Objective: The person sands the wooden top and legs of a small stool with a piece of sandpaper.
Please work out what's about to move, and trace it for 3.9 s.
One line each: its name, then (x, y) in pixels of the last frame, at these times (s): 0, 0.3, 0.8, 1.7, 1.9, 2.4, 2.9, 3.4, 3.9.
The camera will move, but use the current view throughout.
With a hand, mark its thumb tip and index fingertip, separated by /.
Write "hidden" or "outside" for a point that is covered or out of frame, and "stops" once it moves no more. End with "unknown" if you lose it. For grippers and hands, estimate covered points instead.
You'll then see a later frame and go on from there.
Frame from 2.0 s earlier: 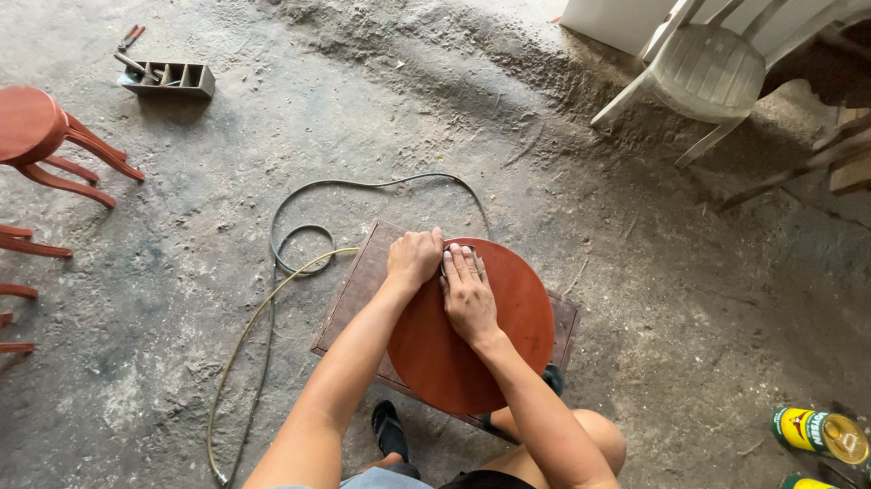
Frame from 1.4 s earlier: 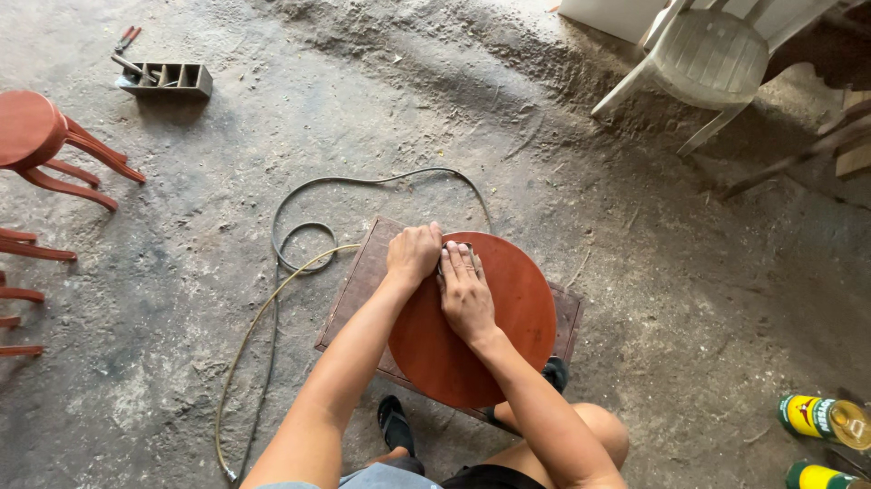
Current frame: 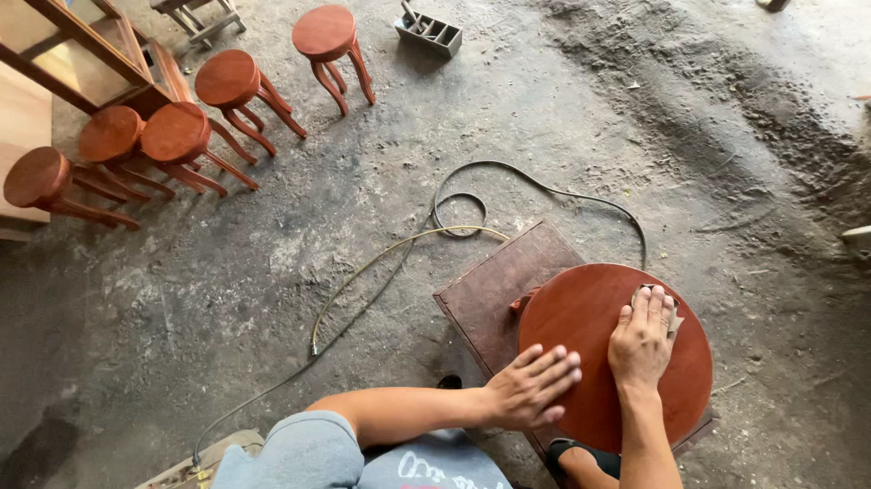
piece of sandpaper: (657, 306) (664, 308) (679, 297) (711, 278) (698, 284) (695, 286) (745, 312) (752, 327) (747, 326)
left hand: (560, 408)/(574, 370) (540, 407)/(567, 392) (579, 281)/(562, 262) (671, 238)/(643, 252) (675, 236)/(647, 248) (677, 240)/(650, 252) (632, 231)/(606, 242) (630, 225)/(603, 233) (683, 250)/(656, 262)
right hand: (628, 310)/(647, 290) (633, 313)/(651, 292) (646, 301)/(667, 282) (685, 290)/(725, 271) (665, 286)/(695, 267) (663, 288)/(694, 272) (691, 314)/(733, 302) (675, 318)/(713, 304) (676, 320)/(715, 305)

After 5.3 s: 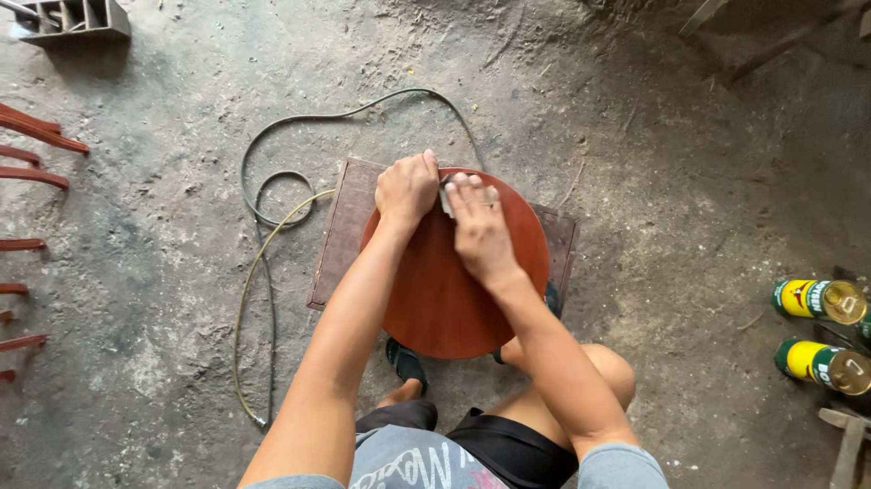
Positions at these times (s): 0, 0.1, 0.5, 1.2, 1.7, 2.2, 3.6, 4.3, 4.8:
piece of sandpaper: (460, 196) (453, 196) (452, 200) (459, 197) (459, 195) (463, 196) (428, 226) (486, 175) (490, 172)
left hand: (431, 153)/(426, 174) (430, 154)/(425, 174) (424, 152)/(420, 174) (416, 151)/(413, 172) (415, 149)/(414, 170) (419, 147)/(418, 168) (419, 145)/(419, 167) (454, 243)/(434, 198) (471, 314)/(462, 262)
right hand: (466, 211)/(458, 180) (449, 218)/(445, 189) (435, 220)/(439, 189) (434, 222)/(450, 188) (433, 219)/(449, 186) (435, 217)/(451, 184) (414, 250)/(414, 221) (474, 198)/(483, 170) (486, 189)/(489, 166)

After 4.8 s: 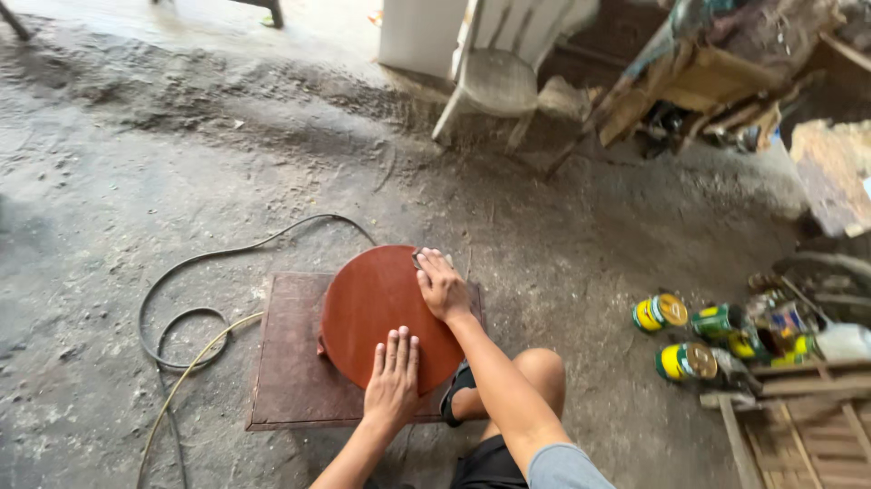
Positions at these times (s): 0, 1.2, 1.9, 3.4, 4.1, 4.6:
piece of sandpaper: (425, 259) (445, 287) (417, 247) (453, 254) (416, 345) (472, 421)
left hand: (427, 386)/(413, 337) (419, 389)/(415, 351) (407, 377)/(404, 339) (420, 357)/(418, 317) outside outside
right hand: (424, 273)/(423, 255) (437, 289)/(446, 271) (422, 247)/(409, 254) (444, 261)/(430, 258) (408, 357)/(405, 351) (465, 425)/(473, 423)

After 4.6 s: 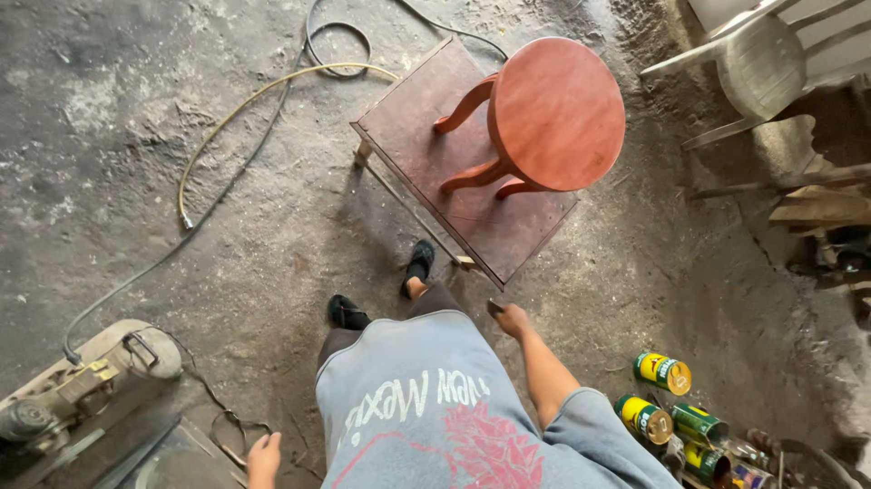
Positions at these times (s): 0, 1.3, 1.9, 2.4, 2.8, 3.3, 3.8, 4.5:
piece of sandpaper: (494, 308) (546, 272) (584, 279) (579, 213) (557, 197) (565, 193) (536, 167) (514, 192)
left hand: (286, 404)/(269, 407) (554, 280)/(588, 243) (582, 270)/(584, 262) (572, 211)/(580, 192) (554, 201)/(548, 201) (560, 188)/(550, 187) (532, 164)/(519, 172) (517, 192)/(505, 182)
right hand: (487, 306)/(492, 310) (554, 273)/(539, 270) (565, 321)/(559, 317) (605, 307)/(596, 298) (609, 294)/(604, 284) (635, 200)/(636, 183) (598, 115)/(596, 78) (565, 77)/(562, 43)

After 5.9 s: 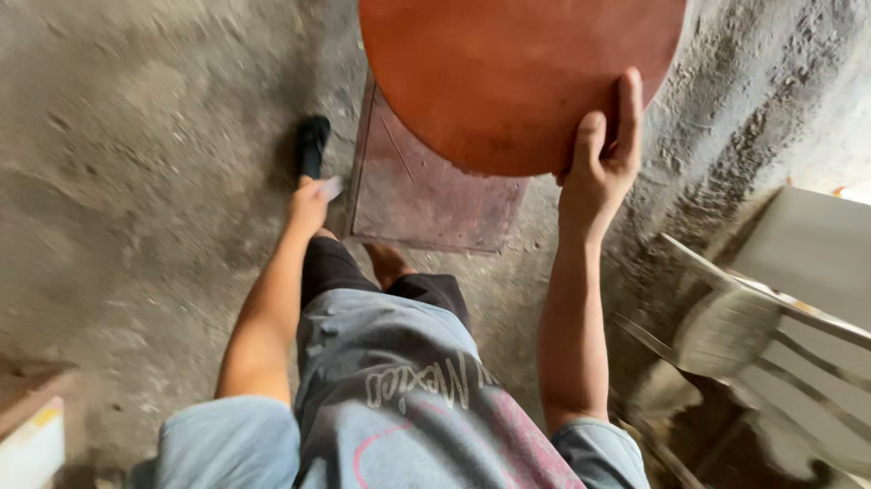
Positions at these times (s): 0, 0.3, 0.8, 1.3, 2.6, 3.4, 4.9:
piece of sandpaper: (328, 189) (177, 282) (214, 256) (256, 226) outside outside (484, 174)
left hand: (326, 186)/(329, 177) (174, 264)/(169, 262) (267, 227)/(263, 218) (253, 220)/(249, 209) outside outside (405, 66)/(481, 57)
right hand: (597, 117)/(630, 85) (607, 174)/(633, 144) (581, 165)/(605, 139) (520, 173)/(568, 154) (457, 47)/(531, 32) (479, 60)/(517, 51) (474, 167)/(498, 174)

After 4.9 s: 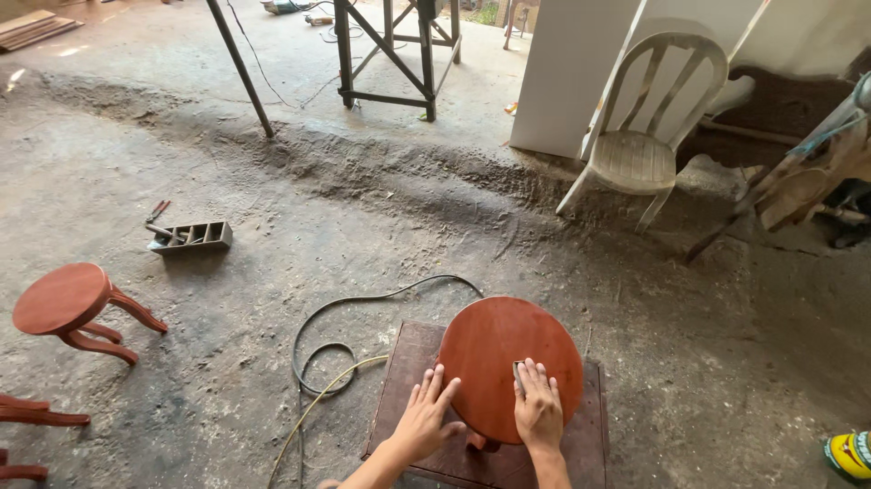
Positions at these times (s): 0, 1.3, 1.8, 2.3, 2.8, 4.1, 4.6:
left hand: (455, 429)/(452, 380) (449, 366)/(434, 325) (451, 357)/(442, 335) (446, 366)/(436, 353) (447, 367)/(432, 368) (453, 404)/(434, 328) (454, 376)/(432, 329)

